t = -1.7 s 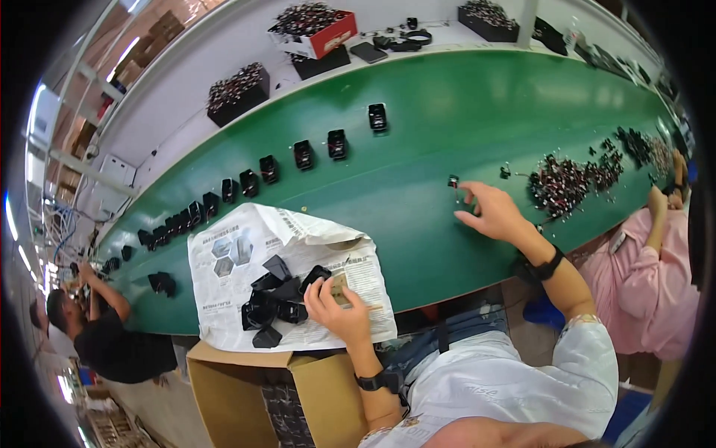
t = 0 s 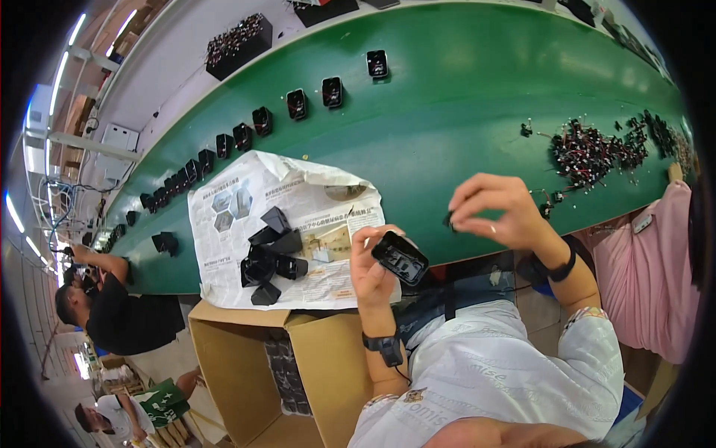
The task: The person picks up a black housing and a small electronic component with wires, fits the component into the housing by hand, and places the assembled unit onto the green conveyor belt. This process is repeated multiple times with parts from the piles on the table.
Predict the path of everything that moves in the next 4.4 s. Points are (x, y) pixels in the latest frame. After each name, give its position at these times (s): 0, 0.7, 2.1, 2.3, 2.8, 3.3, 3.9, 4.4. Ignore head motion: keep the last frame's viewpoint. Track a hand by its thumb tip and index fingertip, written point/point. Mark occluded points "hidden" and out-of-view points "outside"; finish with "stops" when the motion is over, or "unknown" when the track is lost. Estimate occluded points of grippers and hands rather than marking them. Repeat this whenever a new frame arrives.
black plastic housing: (399, 258) (426, 230) (422, 238) (403, 179) (391, 60) (386, 59) (356, 81) (368, 75)
black plastic housing: (291, 268) (291, 268) (291, 268) (291, 268) (302, 273) (351, 237) (352, 248) (348, 251)
small wired component: (450, 221) (432, 242) (424, 249) hidden hidden hidden hidden hidden
left hand: (381, 268)/(371, 228) (411, 246)/(407, 223) (398, 232)/(403, 211) (349, 231)/(332, 212) (315, 263)/(298, 262) (364, 255)/(357, 248) (364, 249)/(356, 247) (365, 255)/(345, 240)
right hand: (458, 225)/(457, 216) (438, 249)/(444, 243) (436, 269)/(433, 245) (415, 200)/(414, 179) (392, 79)/(397, 68) (377, 81)/(371, 50) (354, 100)/(344, 76) (477, 99)/(466, 80)

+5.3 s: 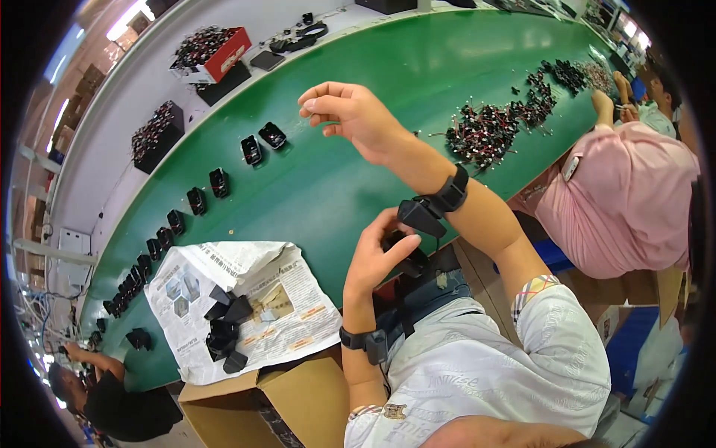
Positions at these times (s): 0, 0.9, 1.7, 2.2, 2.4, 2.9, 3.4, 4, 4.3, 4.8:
black plastic housing: (405, 253) (411, 253) (302, 213) (284, 216) (279, 215) (296, 200) (342, 268) (384, 269) (369, 270) (370, 273)
small wired component: (458, 202) (458, 202) (458, 202) (458, 202) (458, 202) (458, 202) (458, 202) (434, 199) (437, 207) (437, 207)
left hand: (412, 233)/(409, 219) (414, 228)/(417, 231) (273, 196)/(293, 202) (253, 205)/(274, 205) (245, 205)/(265, 205) (271, 184)/(277, 192) (342, 259)/(327, 245) (363, 246)/(382, 244) (338, 248)/(372, 243) (337, 252)/(369, 249)
right hand: (307, 104)/(302, 106) (286, 126)/(285, 126) (370, 318)/(362, 284) (354, 325)/(352, 303) (355, 325)/(353, 302) (352, 322)/(354, 300) (466, 202)/(470, 192) (439, 205)/(435, 188) (430, 146)/(426, 131) (409, 132)/(405, 127)

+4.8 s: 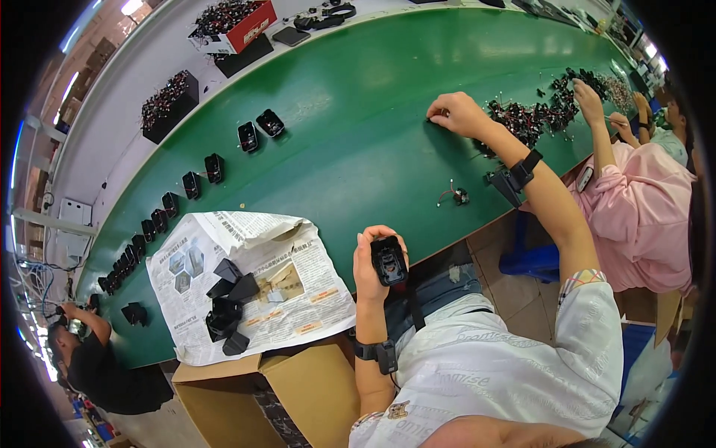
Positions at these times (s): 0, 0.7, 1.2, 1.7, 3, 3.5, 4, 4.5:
black plastic housing: (388, 260) (389, 263) (389, 261) (374, 260) (351, 260) (374, 252) (360, 259) (294, 191)
small wired component: (431, 119) (425, 109) (438, 100) (385, 270) (395, 254) (386, 247) (376, 262) hidden
left hand: (354, 235)/(388, 234) (359, 235)/(392, 234) (361, 233)/(393, 231) (348, 246)/(376, 238) (381, 280)/(345, 253) (420, 285)/(375, 266) (339, 285)/(332, 249) (289, 268)/(275, 256)
right hand: (433, 120)/(430, 115) (430, 106)/(425, 105) (437, 96)/(442, 94) (402, 270)/(404, 263) (402, 246)/(404, 243) (393, 244)/(402, 243) (401, 275)/(393, 247) (326, 205)/(317, 184)

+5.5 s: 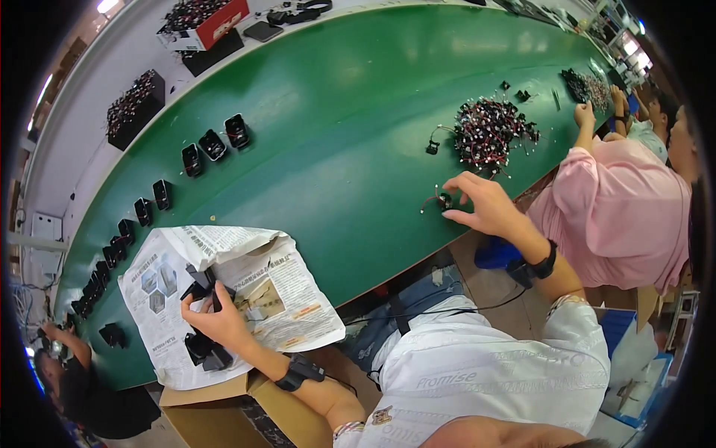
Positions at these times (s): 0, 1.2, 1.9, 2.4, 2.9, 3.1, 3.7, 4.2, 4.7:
black plastic housing: (213, 298) (392, 243) (389, 257) (386, 261) (383, 256) (371, 252) (252, 123) (230, 136) (230, 136)
black plastic housing: (195, 292) (195, 292) (195, 292) (195, 292) (195, 292) (195, 292) (195, 292) (236, 285) (306, 280)
small wired component: (446, 202) (445, 200) (400, 259) (397, 270) (386, 268) (376, 265) hidden hidden hidden
small wired component: hidden (423, 200) (423, 200) (423, 200) (423, 200) (423, 200) (423, 200) (423, 200) (434, 212)
left hand: (216, 285)/(193, 295) (400, 266)/(386, 219) (397, 274)/(382, 229) (402, 277)/(383, 232) (395, 275)/(370, 227) (382, 275)/(349, 226) (219, 297)/(184, 297) (250, 296)/(241, 290) (324, 288)/(308, 280)
right hand: (449, 217)/(448, 193) (451, 204)/(452, 198) (408, 260)/(408, 254) (413, 270)/(408, 265) (402, 274)/(390, 259) (389, 269)/(374, 250) (265, 138)/(262, 121) (432, 212)/(417, 191) (436, 221)/(433, 211)

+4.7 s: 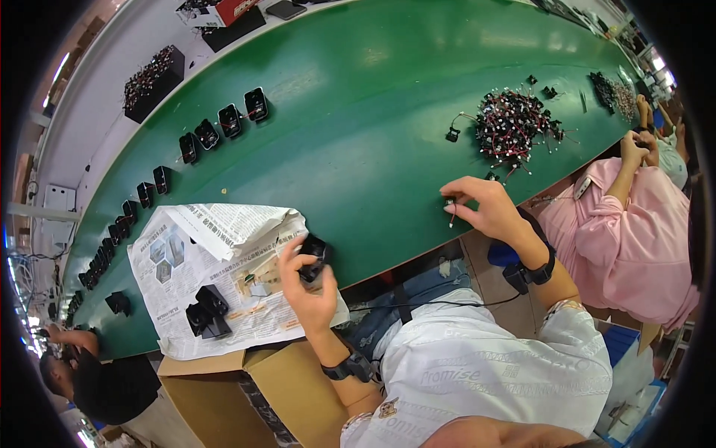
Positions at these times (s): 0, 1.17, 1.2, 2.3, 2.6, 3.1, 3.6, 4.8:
black plastic housing: (312, 258) (369, 263) (370, 263) (283, 157) (271, 101) (257, 111) stops
black plastic housing: (204, 245) (204, 245) (204, 245) (204, 245) (204, 245) (238, 246) (280, 245) (374, 243)
small wired component: (451, 202) (385, 276) (385, 274) hidden hidden hidden hidden hidden
small wired component: (452, 136) (452, 136) (452, 136) (452, 136) (452, 136) (452, 136) (446, 135) (405, 226)
left hand: (330, 267)/(314, 258) (401, 269)/(365, 246) (403, 267)/(368, 242) (261, 265)/(227, 258) (235, 285)/(203, 283) (222, 240)/(191, 226) (301, 245)/(261, 228) (405, 253)/(367, 214)
right hand: (451, 211)/(449, 200) (389, 279)/(396, 268) (389, 279)/(395, 270) (328, 158)/(316, 139) (296, 110)/(291, 93) (443, 125)/(438, 105) (443, 146)/(449, 132) (414, 228)/(412, 218)

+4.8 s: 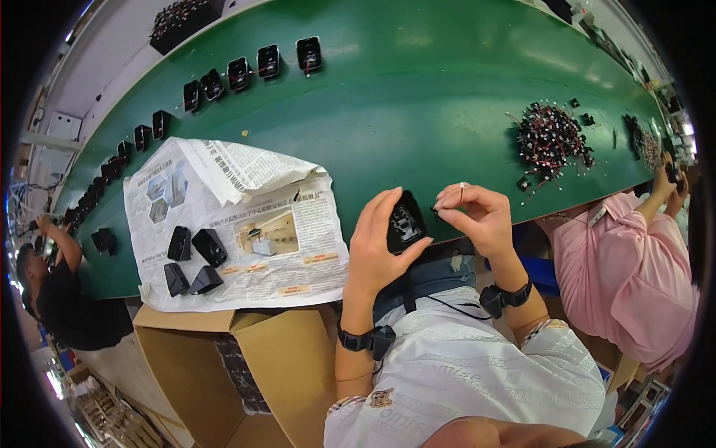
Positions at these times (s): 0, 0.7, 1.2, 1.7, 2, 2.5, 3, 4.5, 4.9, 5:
black plastic housing: (405, 222) (411, 239) (398, 237) (406, 241) (403, 238) (405, 241) (402, 218) (305, 47) stops
black plastic housing: (209, 246) (209, 246) (209, 246) (209, 246) (209, 246) (209, 246) (209, 246) (356, 187) (375, 199) (369, 199)
small wired component: (437, 211) (426, 255) (421, 242) (420, 239) (418, 243) (413, 248) hidden hidden hidden hidden
left hand: (426, 238)/(398, 190) (437, 257)/(407, 206) (425, 243)/(393, 212) (424, 240)/(384, 227) (427, 244)/(388, 215) (430, 257)/(397, 213) (411, 240)/(389, 189) (372, 187)/(352, 163) (395, 208)/(358, 170) (392, 221)/(362, 176)
right hand: (443, 215)/(444, 205) (432, 255)/(433, 246) (432, 244)/(441, 238) (422, 248)/(435, 247) (426, 248)/(436, 245) (421, 253)/(431, 245) (411, 223)/(401, 191) (503, 138)/(501, 111) (501, 149)/(497, 126) (514, 149)/(513, 128)

